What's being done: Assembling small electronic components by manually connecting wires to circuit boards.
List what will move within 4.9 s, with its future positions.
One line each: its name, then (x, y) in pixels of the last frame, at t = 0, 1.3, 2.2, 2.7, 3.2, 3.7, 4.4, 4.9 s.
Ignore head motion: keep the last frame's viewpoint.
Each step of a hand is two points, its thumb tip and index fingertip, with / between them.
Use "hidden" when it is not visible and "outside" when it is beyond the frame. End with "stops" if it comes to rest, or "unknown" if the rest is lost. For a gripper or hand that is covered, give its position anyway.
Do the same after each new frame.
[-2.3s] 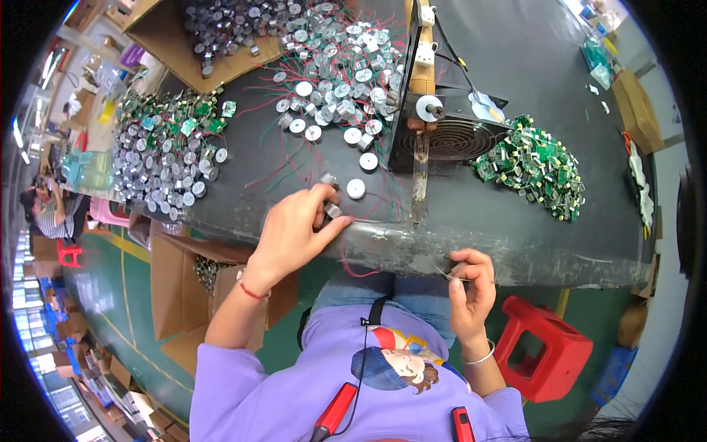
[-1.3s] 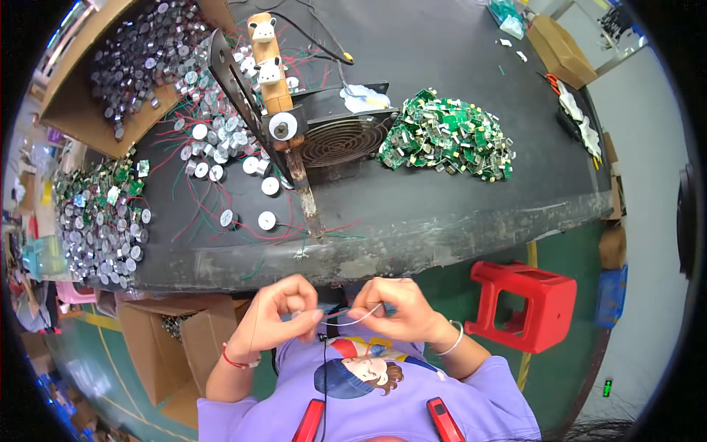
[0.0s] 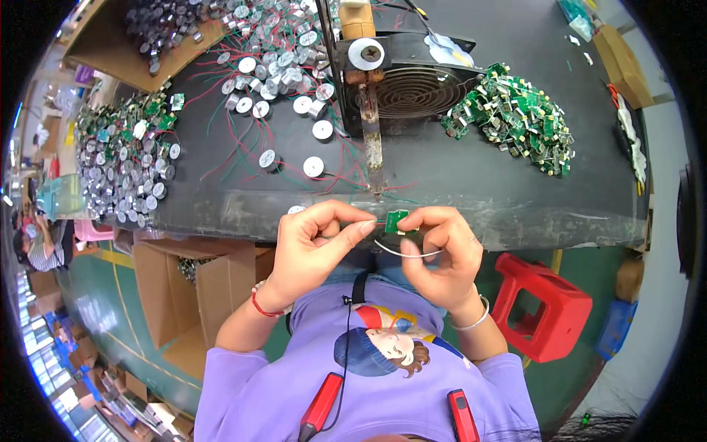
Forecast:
solder wire: (404, 254) (398, 222) (415, 233) (396, 267) (392, 281) (447, 137) (449, 222) hidden
round silver motor with wires: (314, 167) (314, 167) (314, 167) (327, 179) (332, 273) (259, 189) (276, 215) (285, 217)
small green circuit board: (397, 222) (384, 209) (311, 192) hidden hidden hidden hidden hidden
small green circuit board: hidden hidden hidden hidden hidden hidden (447, 212) (401, 222)
left hand: (365, 228)/(364, 223) (363, 215)/(357, 211) (277, 195)/(274, 193) (339, 192)/(329, 171) (351, 286)/(355, 268) (303, 202)/(300, 205) (347, 219)/(344, 215) (364, 225)/(363, 222)
right hand: (404, 242)/(425, 250) (406, 223)/(415, 228) (427, 242)/(423, 243) (398, 273)/(412, 268) (389, 262)/(412, 271) (456, 151)/(463, 135) (446, 219)/(456, 218) (409, 243)/(426, 249)

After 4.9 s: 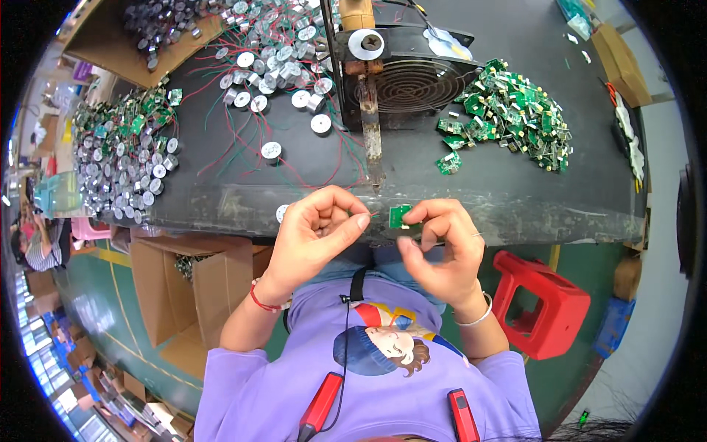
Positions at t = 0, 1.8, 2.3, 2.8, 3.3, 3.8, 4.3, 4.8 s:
solder wire: hidden (391, 216) (386, 225) (372, 246) (374, 250) (377, 254) (441, 173) (432, 216)
round silver motor with wires: (272, 151) (272, 151) (272, 151) (272, 151) (272, 151) (332, 250) hidden hidden
small green circuit board: (400, 217) (383, 198) (379, 206) hidden hidden hidden hidden hidden
small green circuit board: (450, 164) (450, 164) (450, 164) (450, 164) (450, 164) (450, 164) (446, 168) (442, 209)
left hand: (363, 220)/(361, 217) (364, 204)/(356, 201) (361, 210)/(352, 210) (199, 173)/(177, 148) (254, 180)/(254, 176) (351, 266)/(330, 242) (310, 200)/(312, 194) (343, 215)/(347, 208)
right hand: (408, 238)/(425, 244) (388, 218)/(404, 229) (388, 226)/(404, 236) (380, 254)/(383, 250) (427, 252)/(428, 254) (379, 256)/(396, 257) (443, 182)/(454, 189) (439, 216)/(453, 224)

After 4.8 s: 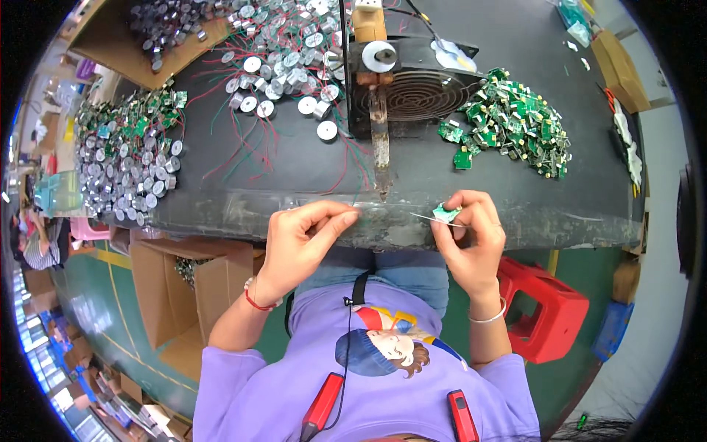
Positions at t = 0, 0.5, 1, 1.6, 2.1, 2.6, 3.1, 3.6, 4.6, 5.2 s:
solder wire: (435, 220) (404, 241) (403, 222) (403, 211) (404, 213) (404, 214) (399, 218) (398, 213) (426, 235) (404, 232)
round silver motor with wires: hidden hidden hidden hidden hidden hidden hidden hidden (262, 210) (215, 160)
small green circuit board: (445, 213) (398, 211) (392, 210) (393, 198) (396, 196) (397, 201) (393, 202) (389, 206) (250, 167) (198, 117)
left hand: (348, 218)/(352, 212) (357, 217)/(360, 213) (370, 215)/(368, 211) (368, 206)/(361, 206) (370, 209)/(363, 208) (370, 216)/(366, 213) (368, 216)/(364, 212) (369, 211)/(365, 205) (223, 164)/(217, 168) (203, 118)/(199, 100)
right hand: (442, 220)/(455, 228) (406, 238)/(423, 240) (406, 226)/(420, 232) (407, 212)/(422, 223) (409, 215)/(424, 226) (408, 217)/(421, 225) (405, 220)/(419, 228) (400, 221)/(414, 228) (436, 247)/(438, 243) (417, 248)/(420, 244)

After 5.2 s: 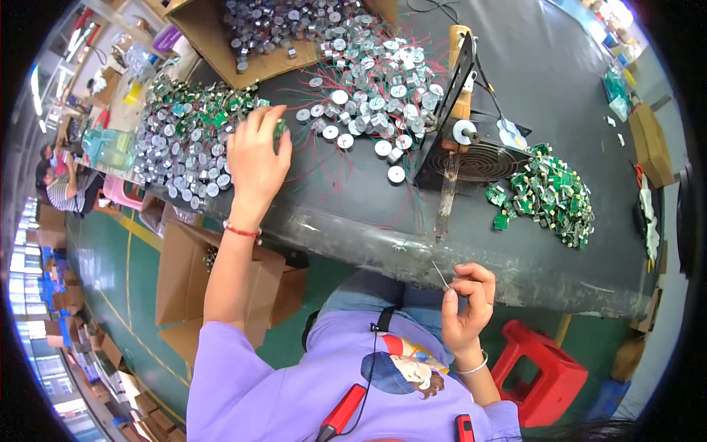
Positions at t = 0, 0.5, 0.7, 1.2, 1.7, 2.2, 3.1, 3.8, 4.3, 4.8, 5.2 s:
solder wire: (441, 276) (434, 280) (434, 281) (438, 275) (415, 284) (446, 273) (496, 252) (438, 274) (450, 260) (445, 269) (442, 258)
round silver motor with wires: (288, 173) (266, 139) (229, 112) stops
round silver motor with wires: (318, 126) (318, 126) (318, 126) (356, 198) (396, 278) (373, 260) (331, 228) (342, 238) (343, 241) stops
small green circuit board: (502, 222) (502, 222) (502, 222) (502, 222) (502, 222) (502, 222) (490, 244) (439, 253) (445, 244) (441, 250) (440, 248)
left hand: (284, 132)/(285, 114) (245, 125)/(245, 129) (191, 101)/(182, 99) (324, 144)/(324, 132) (403, 289)/(384, 269) (380, 267)/(378, 265) (399, 251)/(399, 247) (417, 259)/(413, 257) (424, 249)/(417, 245) (423, 255)/(418, 251) (424, 246)/(415, 246)
right hand: (448, 292)/(452, 289) (443, 292)/(451, 294) (445, 291)/(451, 292) (452, 291)/(448, 293) (415, 294)/(427, 292) (465, 265)/(472, 271) (484, 250)/(496, 255) (447, 278)/(454, 282) (454, 265)/(461, 269) (449, 271)/(458, 274) (442, 267)/(453, 270)

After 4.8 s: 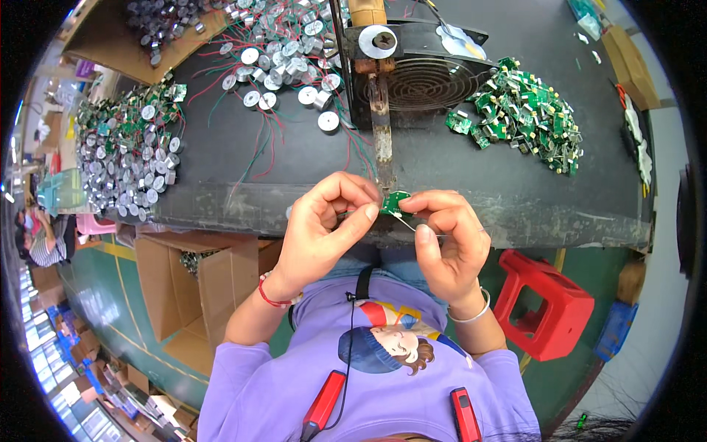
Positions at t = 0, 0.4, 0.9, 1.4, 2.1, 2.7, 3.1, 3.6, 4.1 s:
solder wire: (408, 224) (400, 212) (418, 241) (399, 275) (400, 265) (400, 253) (402, 241) (403, 228) (407, 232)
round silver motor with wires: (328, 122) (328, 122) (328, 122) (331, 131) (342, 244) (346, 263) (320, 231) (291, 195) (294, 200)
small green circuit board: (394, 203) (392, 201) (327, 186) hidden hidden hidden hidden hidden hidden
small green circuit board: hidden hidden hidden hidden hidden (448, 187) (448, 187) (409, 221) (414, 226)
left hand: (376, 212)/(369, 208) (375, 201)/(365, 203) (291, 181)/(282, 184) (341, 152)/(333, 128) (357, 255)/(351, 235) (370, 256)/(366, 251) (357, 255)/(355, 252) (346, 214)/(342, 215) (364, 220)/(365, 215)
right hand: (413, 226)/(425, 227) (403, 222)/(417, 225) (430, 245)/(434, 243) (421, 271)/(421, 269) (428, 212)/(437, 216) (379, 270)/(405, 261) (410, 240)/(433, 246) (420, 234)/(427, 230) (408, 236)/(426, 241)

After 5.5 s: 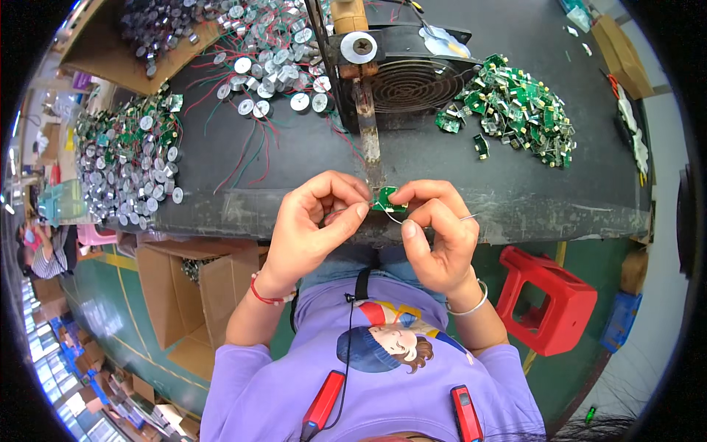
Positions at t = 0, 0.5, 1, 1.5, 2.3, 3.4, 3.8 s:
solder wire: (395, 220) (393, 217) (408, 216) (483, 162) hidden hidden hidden
small green circuit board: (388, 200) (388, 200) (364, 213) hidden hidden hidden hidden
left hand: (364, 210)/(358, 206) (366, 206)/(358, 202) (335, 218)/(327, 215) (311, 266)/(324, 252) (510, 414)/(522, 393) outside outside
right hand: (403, 224)/(411, 229) (399, 221)/(407, 228) (419, 228)/(420, 229) (497, 184)/(498, 181) (466, 33)/(456, 28) (427, 77)/(434, 70) (417, 87)/(423, 78)

